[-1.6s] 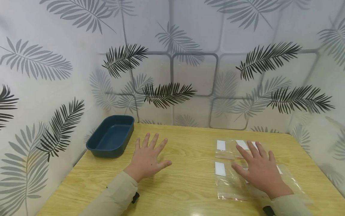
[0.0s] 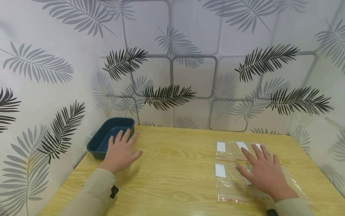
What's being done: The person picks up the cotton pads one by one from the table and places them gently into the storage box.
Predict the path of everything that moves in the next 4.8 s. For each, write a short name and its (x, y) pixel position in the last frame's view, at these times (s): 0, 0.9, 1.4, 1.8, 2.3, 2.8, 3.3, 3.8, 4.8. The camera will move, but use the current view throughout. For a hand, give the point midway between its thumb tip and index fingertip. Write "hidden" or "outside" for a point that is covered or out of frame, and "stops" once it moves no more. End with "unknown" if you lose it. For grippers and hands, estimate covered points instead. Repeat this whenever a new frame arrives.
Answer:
dark blue storage box: (110, 134) (110, 134) (110, 134) (112, 137) (112, 137) (116, 139) (125, 142) (138, 144) (161, 149)
left hand: (144, 139) (128, 142) (128, 144) (125, 147) (125, 149) (132, 151) (142, 154) (154, 158) (174, 168)

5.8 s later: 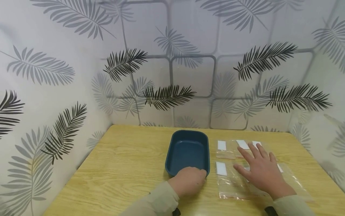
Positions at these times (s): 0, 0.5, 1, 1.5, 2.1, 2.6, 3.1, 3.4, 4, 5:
left hand: (201, 174) (207, 174) (181, 144) (175, 144) stops

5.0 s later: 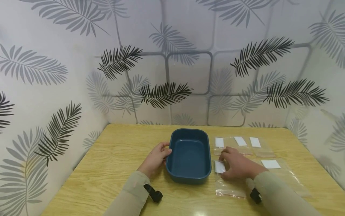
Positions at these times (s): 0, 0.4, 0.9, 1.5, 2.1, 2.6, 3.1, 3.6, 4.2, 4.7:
cotton pad in clear zip bag: (226, 181) (225, 180) (228, 176) (229, 173) (229, 158) (217, 151) (203, 148) (197, 149) (193, 161) (193, 161)
right hand: (217, 164) (218, 163) (224, 162) (225, 159) (224, 144) (213, 136) (201, 134) (195, 136) (198, 136) (206, 134)

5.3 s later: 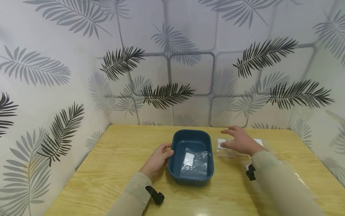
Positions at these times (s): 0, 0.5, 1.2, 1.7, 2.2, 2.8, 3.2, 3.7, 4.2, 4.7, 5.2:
cotton pad in clear zip bag: (225, 149) (225, 149) (225, 149) (224, 147) (224, 150) (223, 151) (223, 150) (225, 145) (217, 142) (203, 143) (199, 145)
right hand: (218, 136) (222, 137) (219, 141) (220, 143) (219, 145) (220, 148) (221, 146) (221, 141) (214, 137) (201, 139) (197, 140)

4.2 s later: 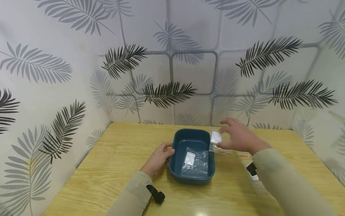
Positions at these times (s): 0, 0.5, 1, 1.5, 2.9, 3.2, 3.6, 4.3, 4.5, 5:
cotton pad in clear zip bag: (219, 142) (205, 143) (200, 144) (197, 163) stops
right hand: (215, 136) (203, 138) (198, 140) (198, 139) (227, 150) (236, 157) (246, 166) (246, 168) (246, 168) (244, 166)

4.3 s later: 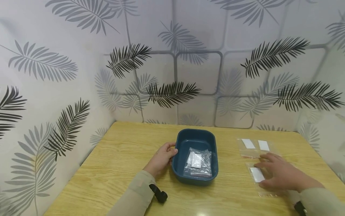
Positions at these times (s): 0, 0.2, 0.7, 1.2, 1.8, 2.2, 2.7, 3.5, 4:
cotton pad in clear zip bag: (261, 178) (260, 178) (258, 175) (253, 171) (240, 159) (225, 152) (216, 149) (203, 148) (202, 157)
right hand: (250, 170) (249, 170) (248, 168) (244, 164) (231, 151) (219, 145) (210, 143) (199, 140) (201, 139)

